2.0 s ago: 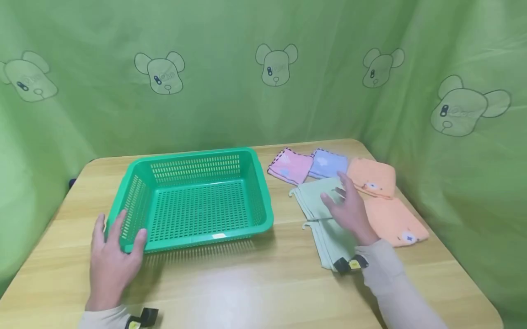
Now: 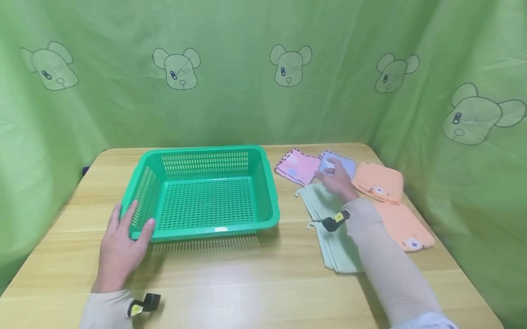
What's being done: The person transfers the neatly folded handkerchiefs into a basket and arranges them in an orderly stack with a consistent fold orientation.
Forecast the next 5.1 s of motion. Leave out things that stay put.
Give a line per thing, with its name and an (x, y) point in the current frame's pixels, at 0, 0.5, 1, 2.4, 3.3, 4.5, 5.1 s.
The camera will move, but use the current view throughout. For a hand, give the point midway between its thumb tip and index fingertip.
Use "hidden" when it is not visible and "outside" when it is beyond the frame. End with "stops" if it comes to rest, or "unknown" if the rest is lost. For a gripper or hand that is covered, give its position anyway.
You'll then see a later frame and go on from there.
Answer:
right hand: (335, 164) (332, 164) (330, 166) (327, 169) (325, 169) stops

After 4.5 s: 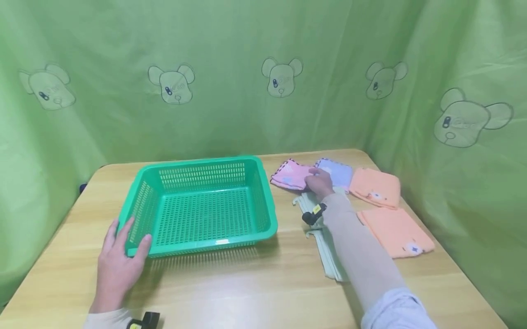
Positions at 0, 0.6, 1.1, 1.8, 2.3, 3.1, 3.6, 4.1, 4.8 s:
pink handkerchief with dark stitched edge: (291, 175) (291, 176) (291, 176) (291, 175) (291, 174) (293, 173) (294, 171) (293, 167) (291, 162)
right hand: (321, 177) (319, 175) (318, 171) (315, 167) (314, 166) (315, 163) (315, 160) (315, 156) (313, 152)

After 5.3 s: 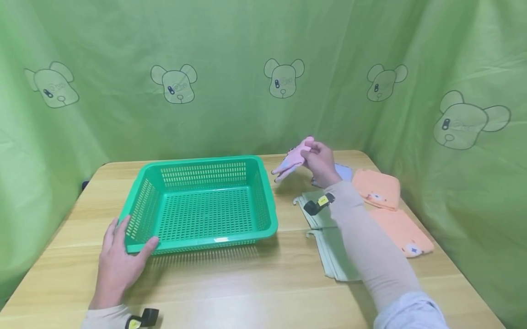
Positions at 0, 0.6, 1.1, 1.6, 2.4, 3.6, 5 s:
pink handkerchief with dark stitched edge: (293, 159) (291, 155) (288, 151) (284, 149) (278, 151) (266, 156) (251, 164)
right hand: (315, 148) (313, 144) (311, 141) (308, 138) (301, 140) (288, 145) (272, 151)

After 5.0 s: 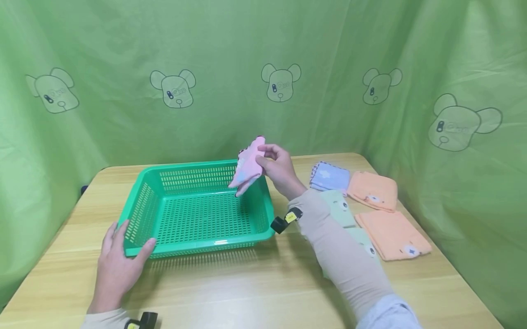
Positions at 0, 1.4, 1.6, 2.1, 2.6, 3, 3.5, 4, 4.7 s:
pink handkerchief with dark stitched edge: (249, 166) (235, 171) (233, 172) (226, 176) (223, 180) (221, 185) (219, 191) (216, 193) (213, 200)
right hand: (270, 154) (256, 157) (255, 157) (248, 161) (244, 163) (240, 169) (238, 175) (234, 179) (234, 187)

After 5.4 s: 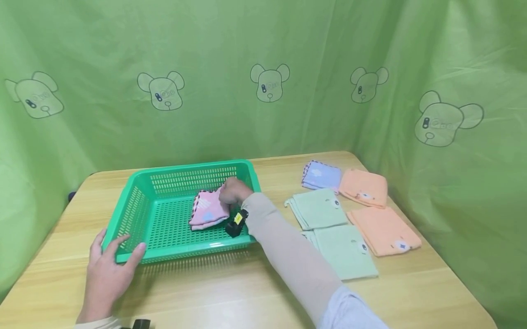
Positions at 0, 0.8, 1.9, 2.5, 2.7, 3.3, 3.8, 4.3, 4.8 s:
right hand: (239, 199) (237, 197) (235, 193) (229, 189) (227, 187) (228, 177) (240, 168) (260, 159) (278, 157)

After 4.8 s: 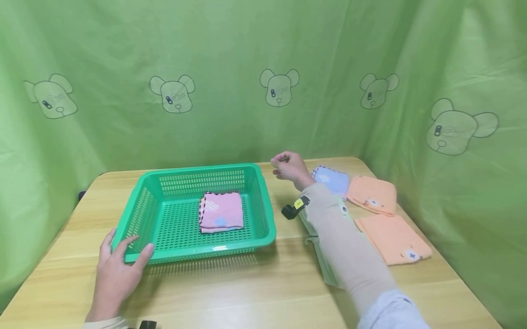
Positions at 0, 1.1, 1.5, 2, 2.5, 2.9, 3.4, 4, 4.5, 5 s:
right hand: (286, 161) (320, 163) (329, 166) (338, 170) (347, 174) (353, 185) (355, 192) (354, 193) (346, 186) (344, 185)

